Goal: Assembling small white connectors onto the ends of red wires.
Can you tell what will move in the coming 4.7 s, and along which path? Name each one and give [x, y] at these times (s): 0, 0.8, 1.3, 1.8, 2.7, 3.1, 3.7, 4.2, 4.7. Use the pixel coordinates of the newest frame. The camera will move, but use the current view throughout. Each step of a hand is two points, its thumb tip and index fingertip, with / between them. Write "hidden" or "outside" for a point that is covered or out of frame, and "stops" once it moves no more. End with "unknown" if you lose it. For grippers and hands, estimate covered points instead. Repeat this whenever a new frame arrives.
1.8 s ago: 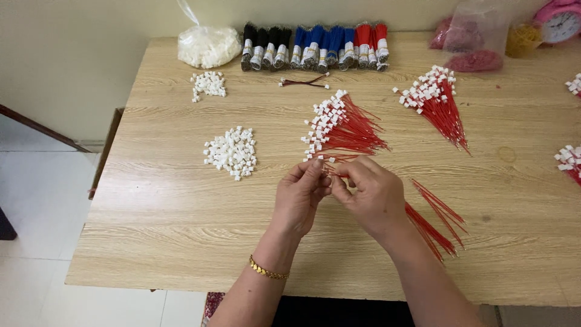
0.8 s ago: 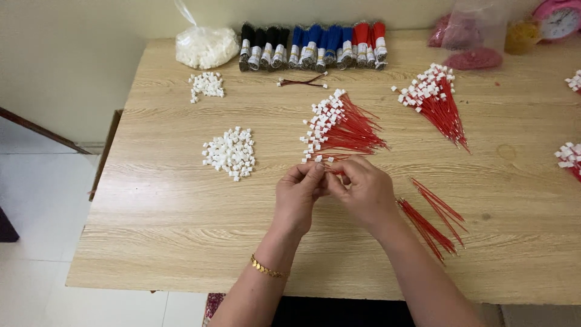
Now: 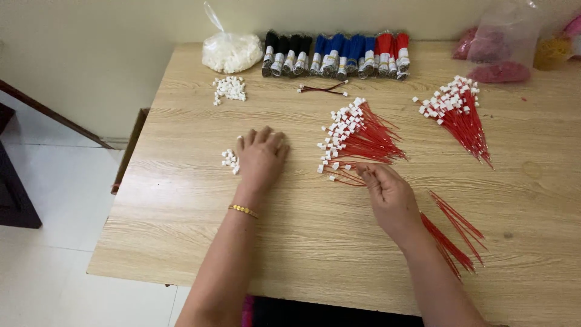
pile of white connectors: [238, 160] [276, 177] stops
few red wires: [360, 169] [350, 180] [357, 184] [362, 178] [358, 179] [358, 183] [359, 181] [359, 181] [356, 186]
white connector: hidden [321, 173] [345, 184] [346, 183] [339, 184] stops
left hand: [288, 147]/[283, 136] [324, 180]/[329, 165] [347, 185]/[350, 182] [344, 184]/[347, 174] [331, 176]/[338, 180] [333, 175]/[337, 181] [334, 175]/[339, 178] [335, 175]/[339, 181] [345, 180]/[343, 185]
right hand: [364, 172]/[356, 168] [354, 190]/[352, 189] [358, 186]/[356, 184] [356, 186]/[356, 184] [350, 188]/[356, 187] [351, 191]/[354, 191] [355, 189]/[359, 191] [353, 193]/[357, 192] [349, 193]/[352, 192]

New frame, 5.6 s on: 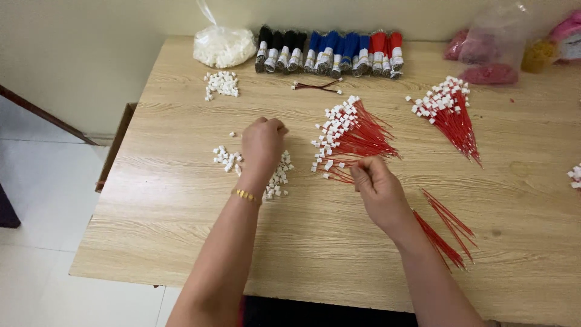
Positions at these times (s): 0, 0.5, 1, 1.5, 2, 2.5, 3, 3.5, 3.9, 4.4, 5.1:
few red wires: [352, 164] [349, 178] [350, 177] [348, 175] [350, 175] [351, 175] [348, 176] [352, 164] [352, 172] [346, 180] [345, 181]
left hand: [286, 134]/[282, 132] [344, 174]/[344, 170] [335, 174]/[335, 167] [331, 173]/[337, 172] [328, 168]/[337, 169] [330, 170]/[337, 170] [337, 170]/[340, 172] [285, 148]/[284, 147] [290, 152]/[286, 152] [331, 171]/[338, 169] [330, 171]/[338, 169]
right hand: [356, 168]/[354, 172] [348, 181]/[346, 180] [353, 181]/[349, 186] [348, 179]/[346, 180] [351, 181]/[351, 186] [351, 180]/[356, 185] [349, 181]/[351, 186] [357, 168]/[349, 167] [355, 177]/[352, 179] [349, 183]/[350, 181] [346, 186]/[351, 190]

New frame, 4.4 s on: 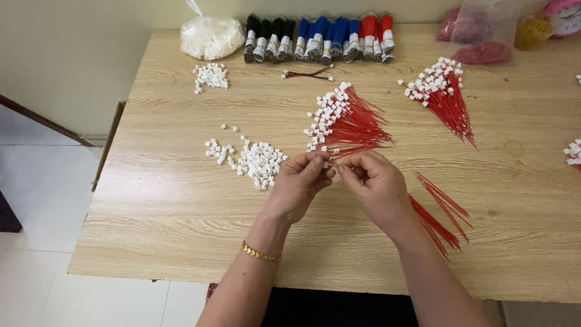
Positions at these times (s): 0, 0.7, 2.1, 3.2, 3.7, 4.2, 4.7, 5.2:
bunch of red wires: [443, 201] [443, 201] [430, 184] [454, 159] [393, 162] [373, 163] [356, 164] [340, 167]
left hand: [322, 157]/[329, 156] [320, 158]/[329, 155] [259, 131]/[249, 125] [332, 183]/[326, 156] [345, 161]/[345, 159] [332, 152]/[349, 134] [289, 165]/[286, 151] [290, 158]/[290, 154]
right hand: [340, 169]/[341, 166] [336, 171]/[341, 175] [434, 179]/[434, 172] [450, 174]/[452, 174] [395, 164]/[388, 159] [344, 179]/[339, 172] [358, 163]/[356, 168] [333, 167]/[332, 171]

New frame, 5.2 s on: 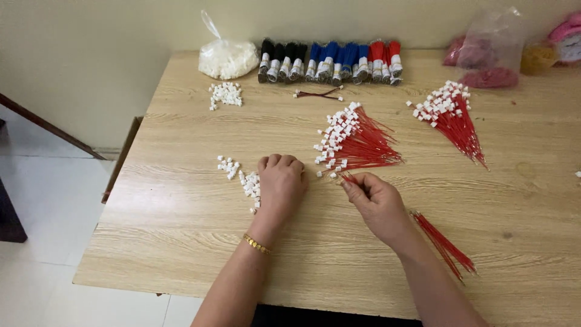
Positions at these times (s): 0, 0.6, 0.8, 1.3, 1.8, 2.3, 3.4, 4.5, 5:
bunch of red wires: [354, 183] [363, 174] [364, 170] [364, 165] [358, 157] [354, 154] [353, 156] [360, 154] [364, 156]
white connector: hidden [330, 174] [332, 172] [335, 164] [340, 158] [331, 170] hidden hidden hidden
left hand: [301, 175]/[301, 170] [328, 177]/[329, 168] [330, 173]/[332, 164] [333, 167]/[335, 157] [335, 161]/[336, 152] [275, 161]/[277, 152] [335, 159]/[336, 151] stops
right hand: [345, 184]/[344, 188] [349, 176]/[345, 174] [351, 173]/[348, 176] [348, 163]/[355, 169] [348, 159]/[350, 162] [352, 153]/[352, 156] [342, 161]/[340, 162] [350, 155]/[347, 154] [345, 156]/[349, 158]

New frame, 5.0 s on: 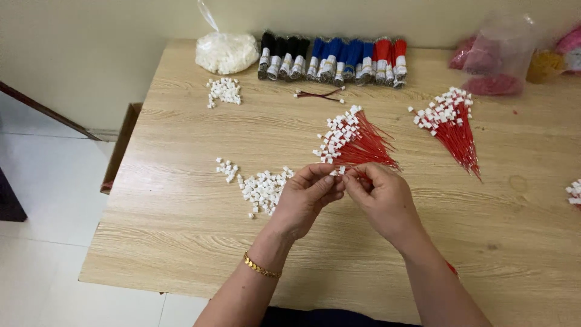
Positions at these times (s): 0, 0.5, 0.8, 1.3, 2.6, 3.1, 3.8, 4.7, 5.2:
bunch of red wires: [361, 179] [358, 180] [357, 181] [360, 186] [368, 160] [367, 168] [358, 179] [369, 188] [373, 190]
white connector: [333, 174] [336, 173] [335, 176] [336, 178] [337, 186] [337, 186] hidden hidden hidden
left hand: [331, 178]/[333, 169] [332, 176]/[334, 168] [331, 178]/[333, 171] [333, 181]/[335, 173] [295, 179]/[296, 167] [295, 180]/[291, 176] [344, 180]/[342, 170] [336, 184]/[341, 178] [331, 181]/[337, 174]
right hand: [342, 178]/[347, 179] [344, 181]/[350, 178] [343, 181]/[348, 182] [344, 184]/[348, 184] [366, 161]/[360, 160] [367, 171]/[363, 172] [345, 180]/[343, 180] [356, 187]/[354, 188] [361, 195]/[360, 194]

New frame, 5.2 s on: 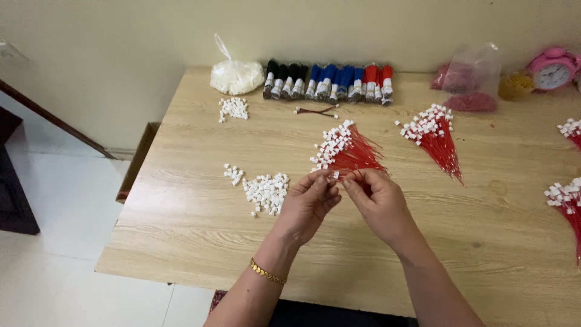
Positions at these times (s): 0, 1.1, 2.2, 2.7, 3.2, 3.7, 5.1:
bunch of red wires: [356, 179] [350, 180] [344, 175] [354, 173] [343, 180] [354, 181] [345, 183]
left hand: [323, 176]/[328, 171] [326, 184]/[333, 177] [285, 171]/[287, 163] [295, 196]/[291, 191] [331, 180]/[329, 172] [333, 180]/[333, 174] [328, 180]/[330, 175]
right hand: [345, 183]/[345, 183] [337, 182]/[343, 183] [343, 179]/[341, 179] [358, 174]/[356, 174] [333, 183]/[331, 182] [338, 180]/[339, 177] [331, 180]/[338, 181]

